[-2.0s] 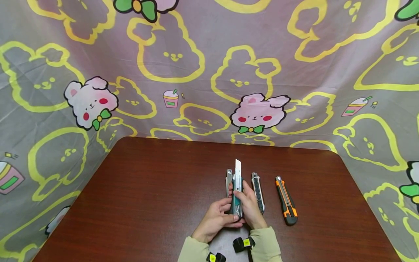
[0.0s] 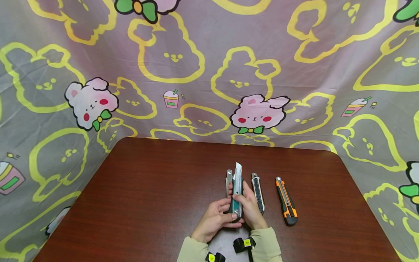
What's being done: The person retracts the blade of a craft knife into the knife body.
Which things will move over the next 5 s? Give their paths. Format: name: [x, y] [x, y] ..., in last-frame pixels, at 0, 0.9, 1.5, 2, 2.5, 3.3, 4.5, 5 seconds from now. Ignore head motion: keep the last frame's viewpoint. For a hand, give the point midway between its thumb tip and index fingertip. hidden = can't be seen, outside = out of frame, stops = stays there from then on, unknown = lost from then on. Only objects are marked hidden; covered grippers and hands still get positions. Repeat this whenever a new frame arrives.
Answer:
teal and silver craft knife: [237, 194] [237, 195] [237, 195] [236, 194] [234, 194] [230, 191] [212, 184] [205, 188]
left hand: [237, 208] [238, 209] [237, 204] [234, 202] [234, 202] [228, 198] [208, 189] [202, 192]
right hand: [232, 190] [232, 192] [232, 191] [231, 191] [231, 191] [226, 189] [216, 189] [207, 191]

